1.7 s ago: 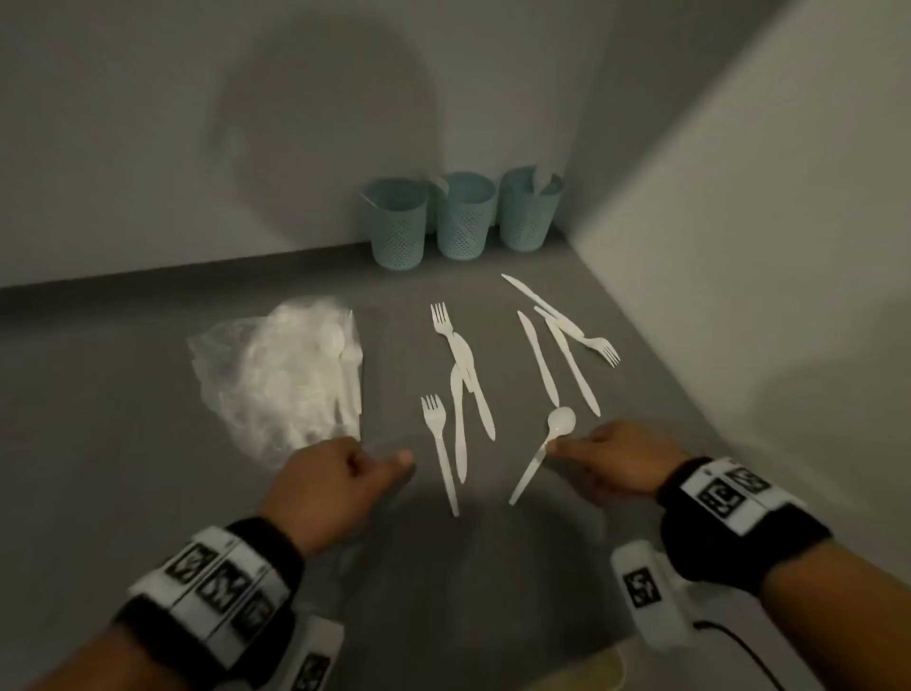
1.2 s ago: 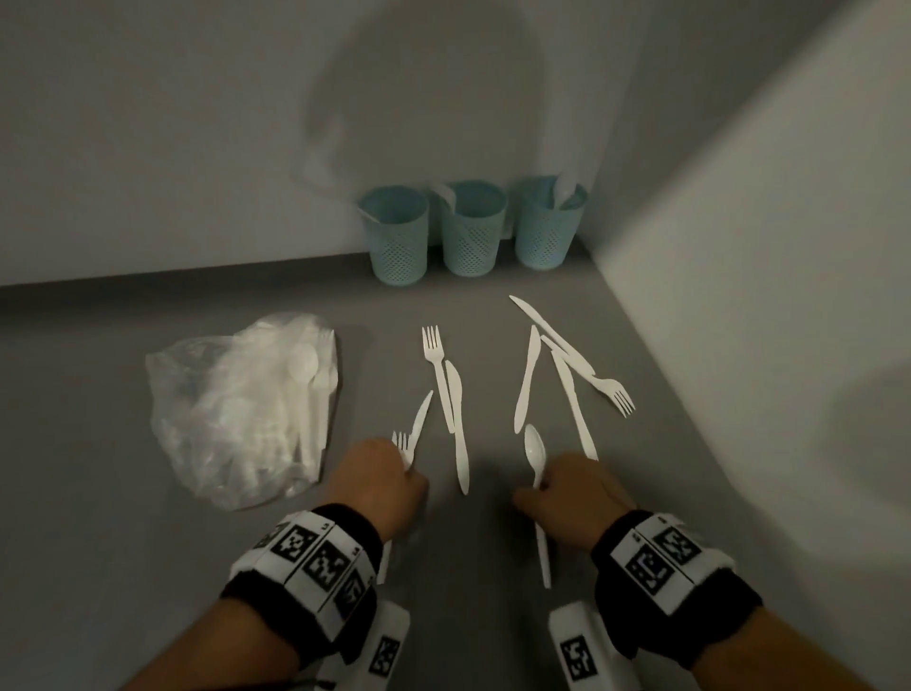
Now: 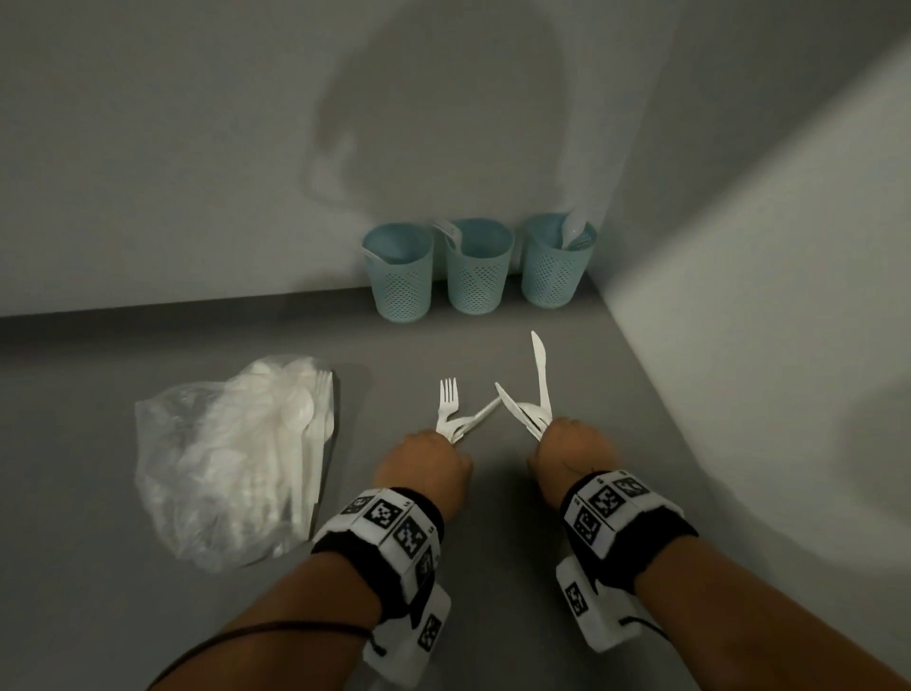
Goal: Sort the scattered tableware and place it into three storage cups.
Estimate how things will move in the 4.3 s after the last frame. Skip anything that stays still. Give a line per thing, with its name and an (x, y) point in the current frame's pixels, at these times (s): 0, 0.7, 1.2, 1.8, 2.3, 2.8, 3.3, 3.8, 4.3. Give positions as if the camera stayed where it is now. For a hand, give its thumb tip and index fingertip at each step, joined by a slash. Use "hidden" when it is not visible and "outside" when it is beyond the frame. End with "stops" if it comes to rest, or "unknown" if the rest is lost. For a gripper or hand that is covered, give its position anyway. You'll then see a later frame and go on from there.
white plastic spoon: (537, 419) (503, 387) (542, 368) (551, 357) (510, 341) (466, 336) (378, 318) (391, 146) (406, 188)
white plastic fork: (443, 425) (446, 378) (467, 380) (415, 361) (401, 351) (391, 336) (325, 316) (217, 253) (224, 251)
white plastic fork: (542, 419) (508, 448) hidden hidden (524, 379) (484, 377) (404, 359) (409, 172) (424, 186)
white plastic knife: (542, 382) (542, 380) (541, 383) (541, 386) (472, 345) (416, 345) (344, 317) (366, 149) (373, 239)
left hand: (453, 450)/(438, 456) (490, 385)/(481, 424) (485, 407)/(494, 438) (441, 384)/(457, 388) (425, 370)/(442, 380) (416, 355)/(441, 359) (338, 326)/(367, 342) (222, 256)/(251, 251) (230, 256)/(258, 253)
right hand: (545, 440)/(551, 440) (475, 399)/(483, 420) (511, 366)/(500, 376) (534, 393)/(552, 393) (482, 370)/(489, 379) (420, 367)/(421, 365) (347, 339)/(355, 358) (369, 176)/(383, 185) (368, 213)/(408, 214)

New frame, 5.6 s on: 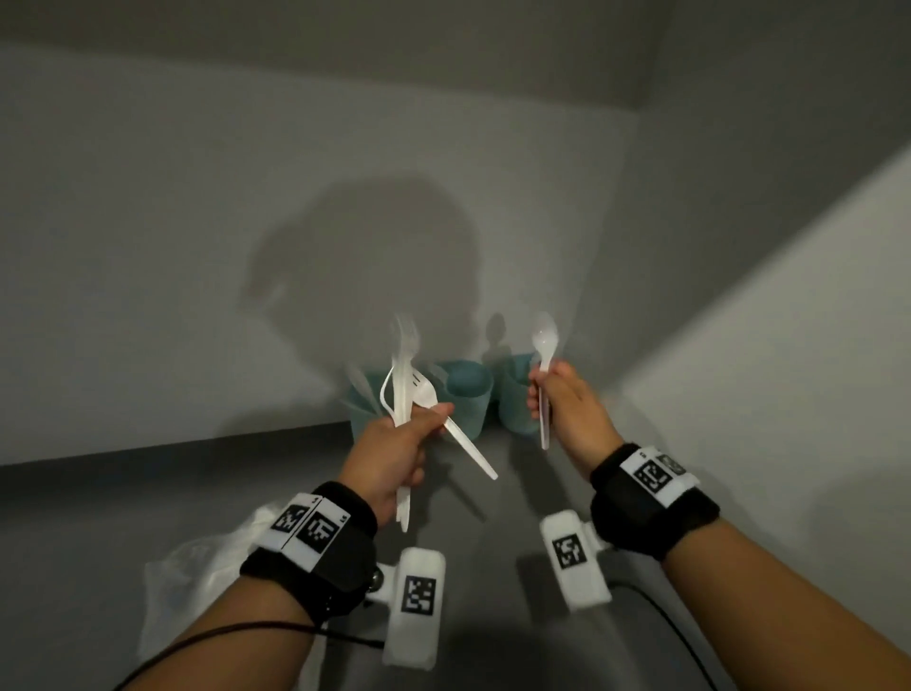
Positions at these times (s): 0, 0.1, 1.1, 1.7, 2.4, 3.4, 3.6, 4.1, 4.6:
white plastic spoon: (545, 378) (546, 333) hidden hidden hidden hidden hidden hidden hidden
white plastic fork: (404, 392) (414, 374) (407, 362) (399, 372) (479, 421) (340, 416) (336, 417) (392, 398) (392, 417)
white plastic fork: (454, 427) (461, 412) (481, 369) hidden hidden hidden hidden hidden hidden
left hand: (446, 407)/(450, 423) (453, 392)/(451, 409) (437, 376)/(434, 389) (429, 401)/(418, 410) (504, 450)/(527, 471) (353, 443)/(371, 437) (349, 441)/(368, 437) (384, 433)/(409, 432) (385, 440)/(403, 426)
right hand: (536, 372)/(528, 382) (542, 336)/(530, 341) (474, 350)/(478, 350) (445, 347)/(455, 344) (494, 433)/(490, 443) (375, 377)/(381, 375) (372, 372)/(384, 348) (378, 411)/(381, 419) (392, 419)/(388, 436)

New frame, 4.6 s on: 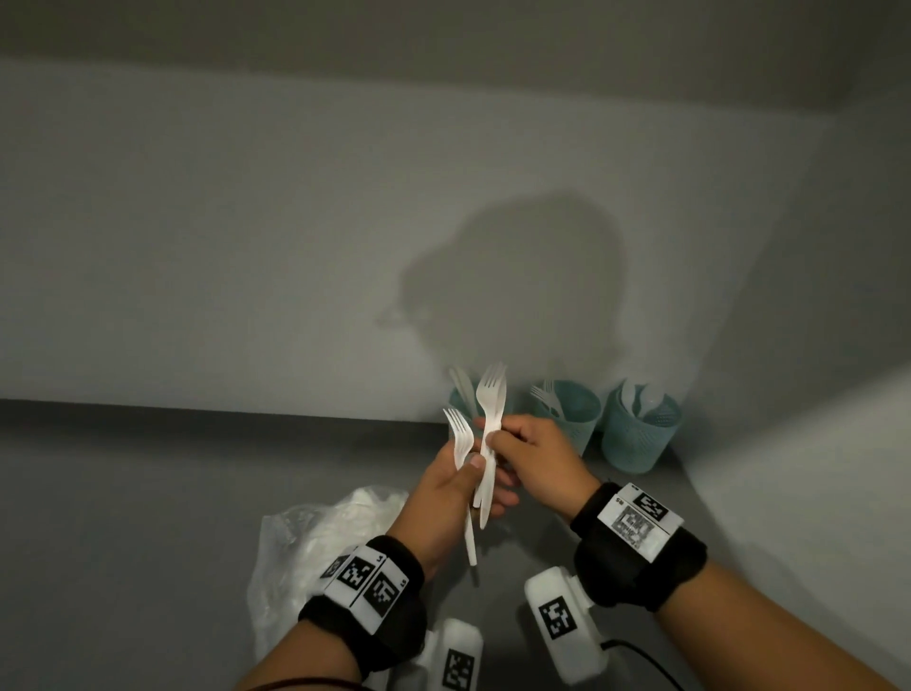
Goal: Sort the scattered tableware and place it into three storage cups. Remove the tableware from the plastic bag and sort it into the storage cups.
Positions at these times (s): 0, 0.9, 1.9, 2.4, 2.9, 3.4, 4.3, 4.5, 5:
clear plastic bag of cutlery: (313, 553) (313, 553) hidden hidden hidden hidden hidden outside outside
white plastic fork: (490, 430) (422, 417) hidden hidden hidden hidden hidden hidden hidden
left hand: (480, 453)/(500, 442) (416, 437)/(441, 422) unknown
right hand: (489, 433)/(482, 449) (483, 390)/(490, 395) unknown

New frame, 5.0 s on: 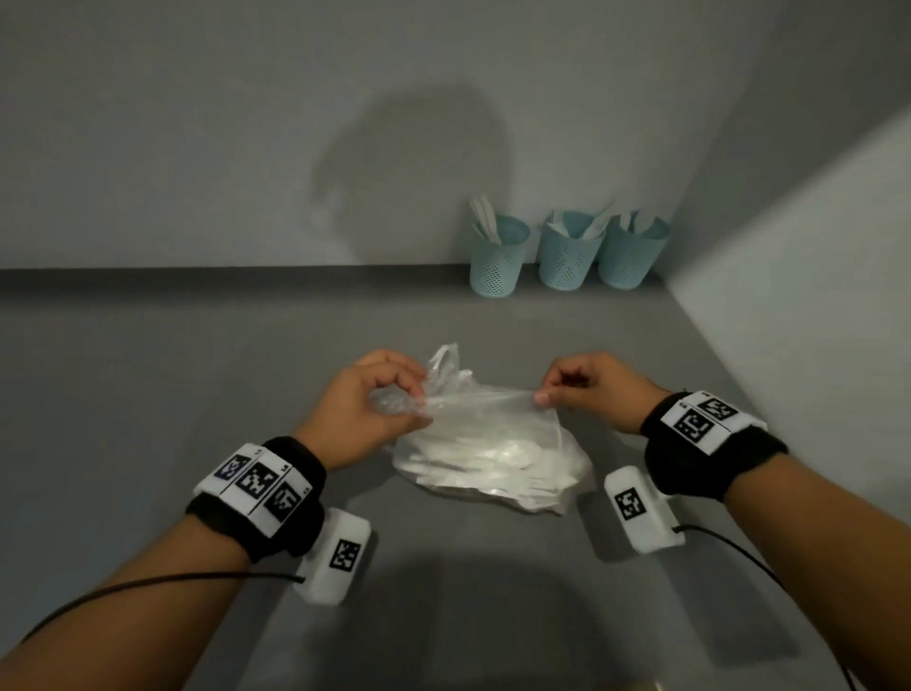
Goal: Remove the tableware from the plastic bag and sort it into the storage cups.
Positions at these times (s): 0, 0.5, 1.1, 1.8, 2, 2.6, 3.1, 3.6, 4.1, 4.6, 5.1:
clear plastic bag of cutlery: (487, 445) (479, 466) (484, 450) (499, 446) (502, 444) (507, 438) (516, 417) (508, 419) (521, 399) stops
bunch of white plastic cutlery: hidden hidden (478, 439) (493, 438) (503, 439) (505, 435) (519, 400) (506, 349) (460, 256) (495, 241) (454, 238)
pair of white plastic knives: hidden hidden hidden hidden hidden hidden hidden (547, 371) (508, 225) (557, 220) (561, 192)
left hand: (437, 428)/(421, 408) (438, 477)/(419, 507) (402, 465)/(399, 420) (472, 474)/(479, 406) (470, 466)/(489, 398) (473, 460)/(477, 421) (485, 412)/(482, 397) (491, 400)/(494, 382) (491, 302)/(497, 306) (535, 277)/(548, 277) (493, 260)/(513, 270)
right hand: (533, 401)/(545, 401) (518, 497)/(536, 495) (536, 477)/(575, 399) (548, 485)/(561, 388) (550, 475)/(561, 385) (546, 452)/(550, 364) (578, 425)/(589, 341) (584, 397)/(596, 335) (574, 391)/(567, 345) (536, 242)/(542, 255) (547, 208)/(546, 214)

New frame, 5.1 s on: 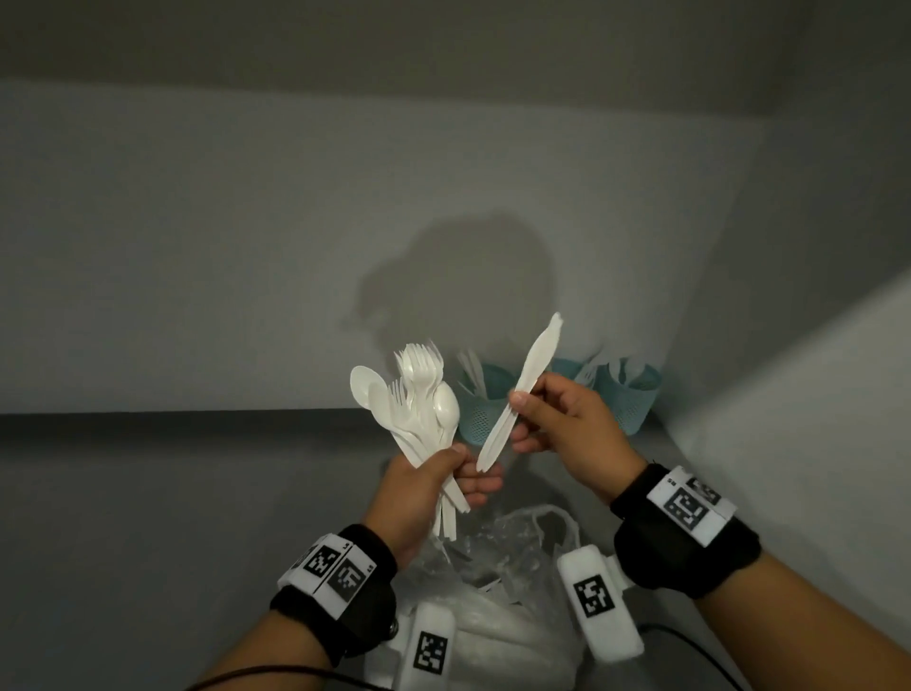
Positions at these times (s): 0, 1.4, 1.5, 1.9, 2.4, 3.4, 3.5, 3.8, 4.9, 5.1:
bunch of white plastic cutlery: (420, 425) (447, 415) (451, 418) (450, 426) (442, 422) (446, 414) (445, 412) (438, 417) (430, 393) (432, 389)
pair of white plastic knives: (521, 392) (495, 368) stops
small bunch of white plastic forks: hidden hidden hidden hidden hidden (487, 403) (488, 402) (495, 408) (563, 364) (556, 367)
left hand: (461, 446)/(482, 457) (505, 452)/(525, 467) (507, 467)/(526, 471) (507, 467)/(516, 491) (497, 479)/(511, 501) (486, 448)/(497, 478) (484, 446)/(497, 479) (477, 443)/(500, 473) (461, 416)/(471, 454) (466, 411)/(474, 449)
right hand: (513, 397)/(512, 404) (452, 450)/(470, 444) (458, 449)/(475, 454) (463, 412)/(476, 419) (449, 419)/(467, 430) (462, 424)/(455, 407) (464, 425)/(455, 409) (471, 424)/(457, 411) (557, 366)/(567, 366) (551, 366)/(565, 377)

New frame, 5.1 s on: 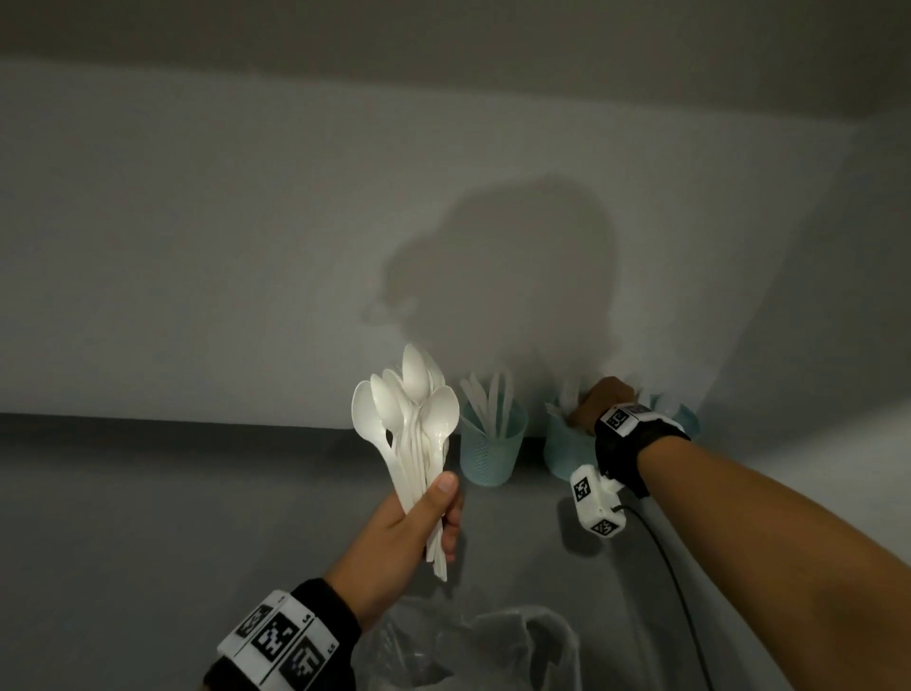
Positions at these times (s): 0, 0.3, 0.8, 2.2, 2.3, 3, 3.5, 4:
bunch of white plastic cutlery: (413, 442) (409, 443) (430, 449) (443, 487) (451, 489) (497, 461) (491, 441) (501, 447)
pair of white plastic spoons: hidden hidden hidden (515, 503) (516, 511) (688, 431) (668, 398) (659, 416)
white plastic fork: hidden hidden hidden (480, 454) (486, 461) (533, 456) (524, 437) (538, 443)
left hand: (451, 474)/(460, 520) (453, 479)/(459, 528) (467, 500)/(481, 539) (481, 532)/(502, 488) (481, 537)/(504, 491) (532, 504)/(546, 521) (533, 474)/(539, 492) (541, 488)/(557, 511)
right hand: (566, 402)/(582, 416) (575, 409)/(602, 371) (413, 484)/(461, 480) (479, 547)/(467, 530) (484, 556)/(473, 543) (660, 448)/(655, 457) (666, 403)/(678, 410) (650, 374)/(666, 400)

